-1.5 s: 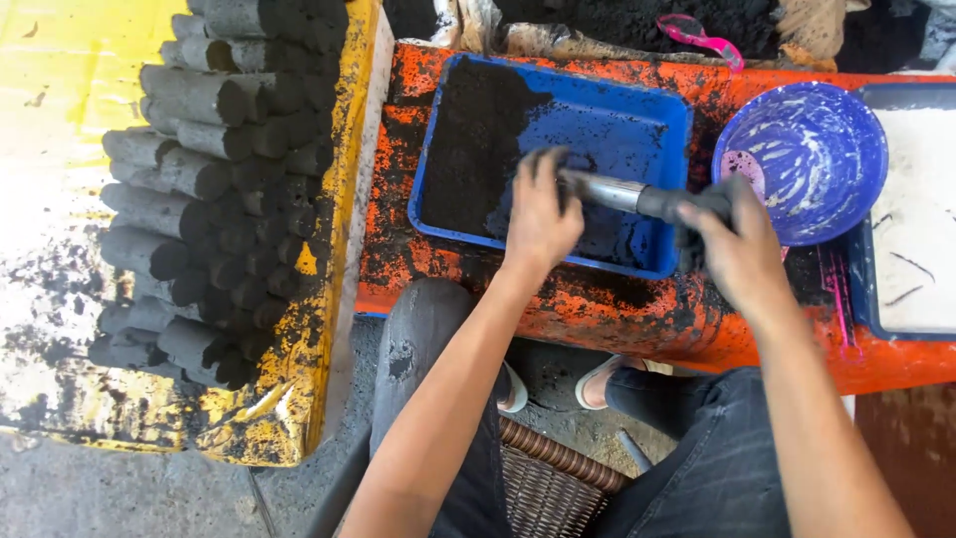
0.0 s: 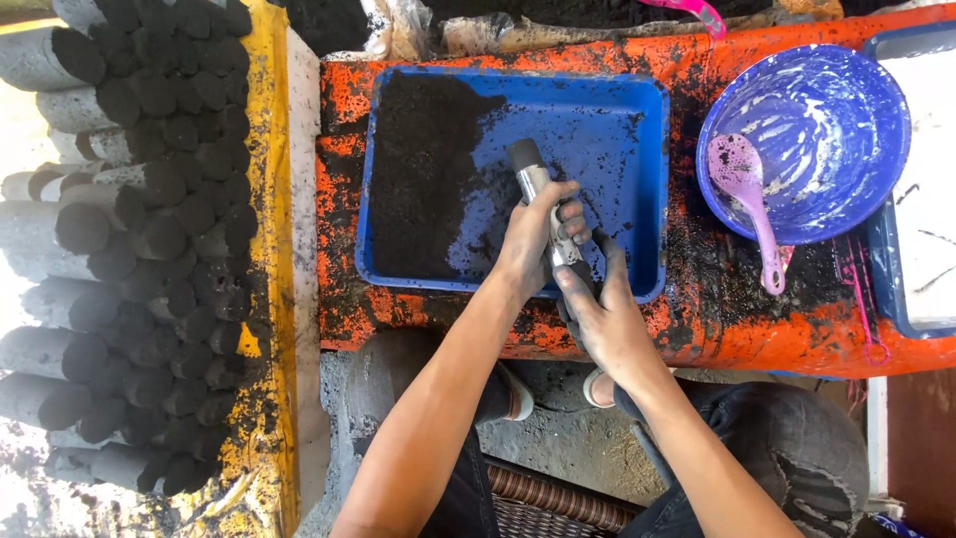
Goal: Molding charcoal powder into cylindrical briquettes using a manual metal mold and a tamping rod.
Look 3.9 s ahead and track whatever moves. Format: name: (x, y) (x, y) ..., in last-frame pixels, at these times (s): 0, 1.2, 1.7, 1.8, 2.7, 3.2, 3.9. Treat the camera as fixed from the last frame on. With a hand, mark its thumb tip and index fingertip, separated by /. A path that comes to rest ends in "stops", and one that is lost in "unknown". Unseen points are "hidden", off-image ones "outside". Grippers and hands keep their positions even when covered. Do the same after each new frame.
shiny metal tube mold: (548, 215) (553, 212) (587, 230) (594, 253) (586, 274) (578, 270) (589, 189)
dark tamping rod: (575, 284) (562, 291) (541, 302) (530, 310) (511, 315) (505, 313) (595, 258)
short black charcoal briquette: (524, 154) (551, 138) (635, 164) (663, 199) (655, 238) (678, 223) (642, 201)
left hand: (579, 186)/(566, 187) (547, 152)/(584, 162) (619, 180)/(621, 230) (638, 212)/(633, 255) (635, 253)/(621, 280) (618, 243)/(619, 283) (589, 192)/(574, 158)
right hand: (554, 263)/(598, 234) (550, 274)/(575, 248) (665, 177)/(655, 183) (692, 175)/(673, 181) (650, 231)/(640, 225) (680, 211)/(661, 206) (667, 197)/(645, 187)

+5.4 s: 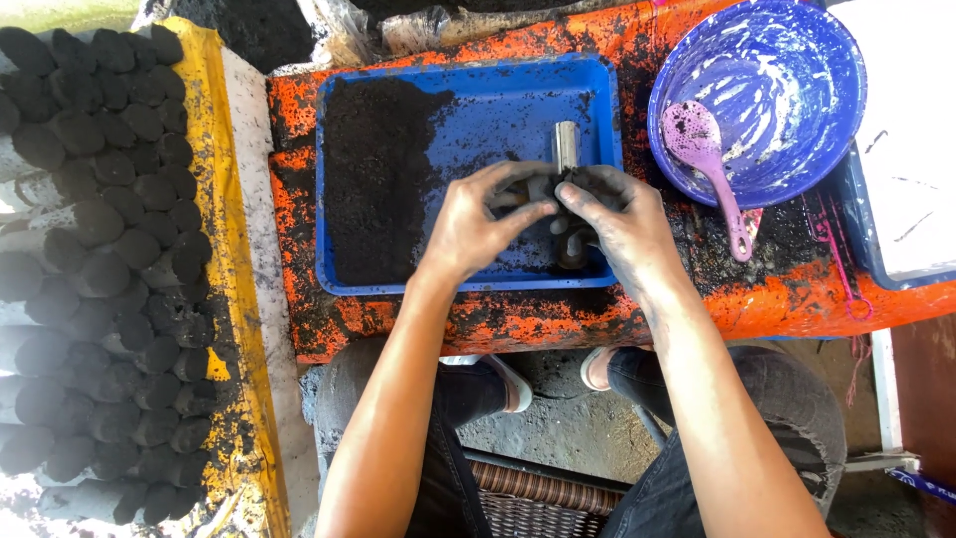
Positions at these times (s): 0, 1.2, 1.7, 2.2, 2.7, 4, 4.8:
dark tamping rod: (571, 247) (571, 247) hidden hidden hidden hidden (603, 211)
left hand: (562, 207)/(550, 167) (497, 194)/(485, 192) (484, 186)/(443, 137) (478, 152)/(426, 113) (495, 134)/(443, 98) (538, 163)/(510, 125) (518, 189)/(472, 159)
right hand: (555, 191)/(562, 184) (540, 200)/(549, 207) (530, 219)/(534, 195) (526, 226)/(534, 194) (520, 230)/(530, 202) (548, 239)/(580, 192) (587, 220)/(608, 170)

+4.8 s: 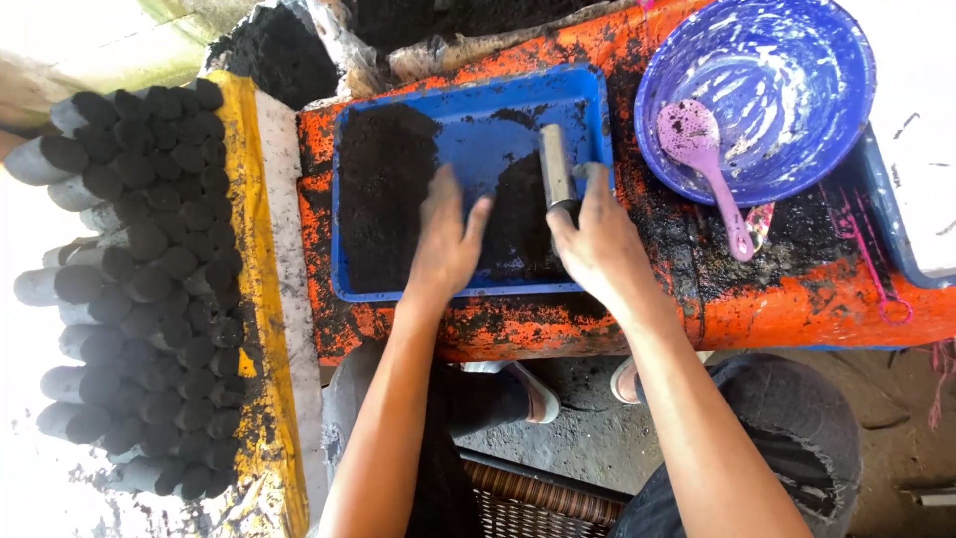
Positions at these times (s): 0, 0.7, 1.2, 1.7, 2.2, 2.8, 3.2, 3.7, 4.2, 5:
shiny metal tube mold: (556, 164) (557, 137) (556, 124) (551, 133) (559, 138) (557, 154) stops
dark tamping rod: (565, 214) (582, 196) (592, 180) (586, 183) (597, 189) (594, 195) (600, 191) (594, 189) stops
left hand: (486, 197)/(452, 172) (550, 162)/(500, 139) (565, 163)/(548, 123) (568, 184)/(573, 176) (535, 221)/(509, 185) (582, 255)/(566, 245) (519, 266)/(509, 259) (477, 237)/(458, 237) (580, 229)/(556, 237) (567, 269)/(558, 262)
right hand: (552, 223)/(575, 174) (584, 186)/(591, 146) (597, 187)/(595, 143) (590, 187)/(585, 147) (600, 193)/(596, 157) (597, 201)/(592, 171) (603, 199)/(598, 171) (594, 194)/(592, 165) stops

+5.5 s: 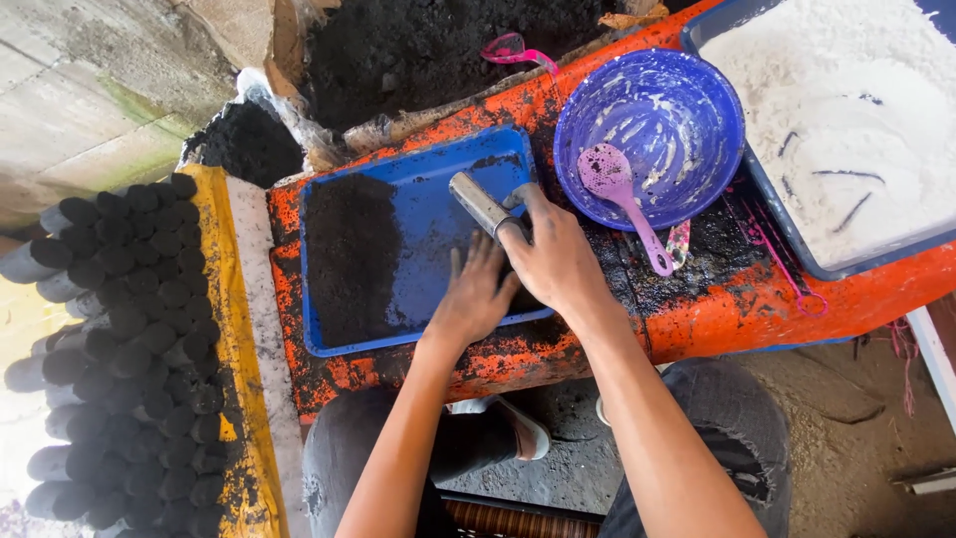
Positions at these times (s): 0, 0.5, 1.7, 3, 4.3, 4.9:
shiny metal tube mold: (480, 203) (479, 202) (397, 244) (419, 260) (384, 277) (315, 246)
dark tamping rod: (509, 232) (511, 230) (421, 296) (430, 252) (440, 240) (491, 209)
left hand: (524, 272)/(507, 245) (536, 285)/(535, 259) (380, 251)/(353, 234) (434, 278)/(422, 237) (393, 290)/(401, 280) (339, 243)/(320, 244)
right hand: (499, 233)/(503, 209) (505, 233)/(504, 207) (557, 193)/(557, 183) (422, 256)/(435, 238) (485, 198)/(504, 206) (546, 167)/(560, 181)

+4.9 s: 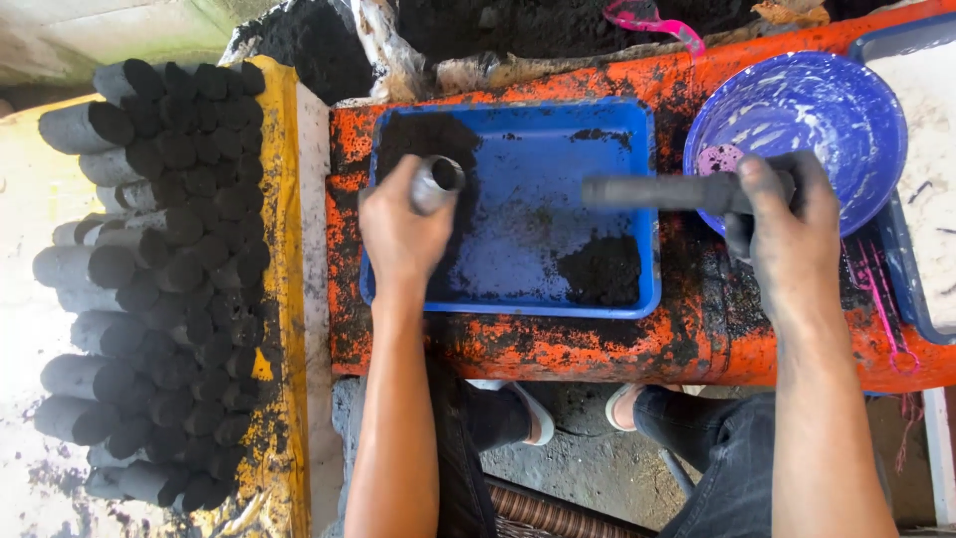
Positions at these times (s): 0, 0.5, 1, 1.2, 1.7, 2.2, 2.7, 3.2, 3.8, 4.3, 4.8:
shiny metal tube mold: (435, 185) (433, 186) (547, 199) (550, 197) (542, 205) (539, 208) (541, 202) (565, 186) (646, 150) (658, 144) (658, 143)
dark tamping rod: (684, 193) (535, 195) (570, 171) stops
left hand: (453, 188)/(435, 183) (500, 171)/(486, 159) (482, 167)/(439, 110) (451, 157)/(412, 111) (435, 162)/(420, 135) (435, 163)/(416, 145) (429, 159)/(415, 149) (402, 135)/(404, 163) (578, 223)/(558, 208) (611, 278)/(620, 228) (561, 284)/(567, 243)
right hand: (750, 159)/(754, 179) (542, 258)/(568, 168) (532, 228)/(562, 232) (532, 235)/(558, 218) (536, 243)/(562, 237) (535, 248)/(562, 243) (536, 243)/(564, 241) (555, 227)/(574, 207) (613, 188)/(643, 172) (624, 187)/(657, 167) (623, 186)/(653, 168)

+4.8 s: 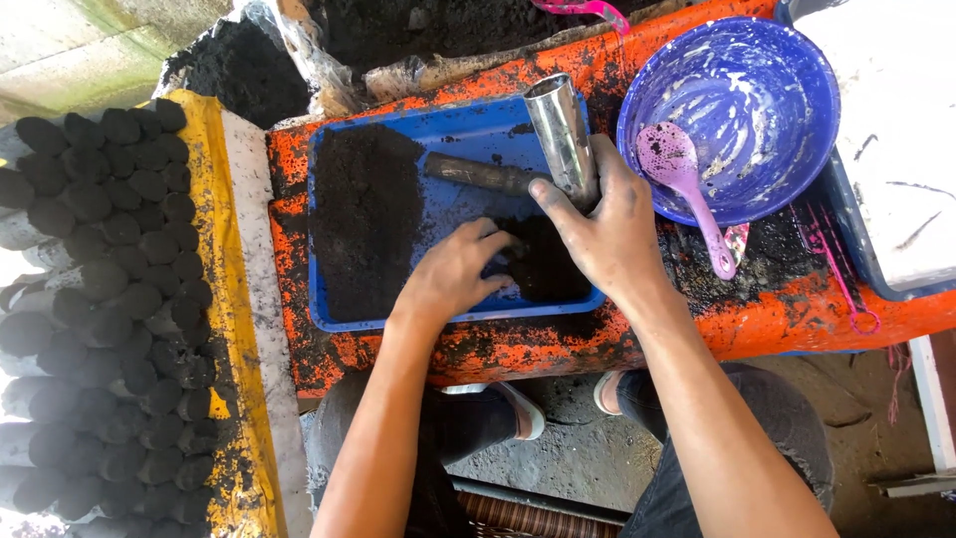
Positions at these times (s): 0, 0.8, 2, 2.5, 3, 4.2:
shiny metal tube mold: (562, 139) (544, 152) (611, 115) (603, 123) (593, 124) (467, 247)
left hand: (508, 286)/(510, 244) (545, 259)/(545, 255) (556, 254)/(544, 245) (580, 255)/(550, 201) (552, 247)/(558, 240) (483, 254)/(479, 230)
right hand: (536, 186)/(567, 163) (532, 201)/(557, 177) (579, 165)/(606, 143) (576, 164)/(602, 139) (570, 174)/(598, 154) (518, 295)/(528, 263)

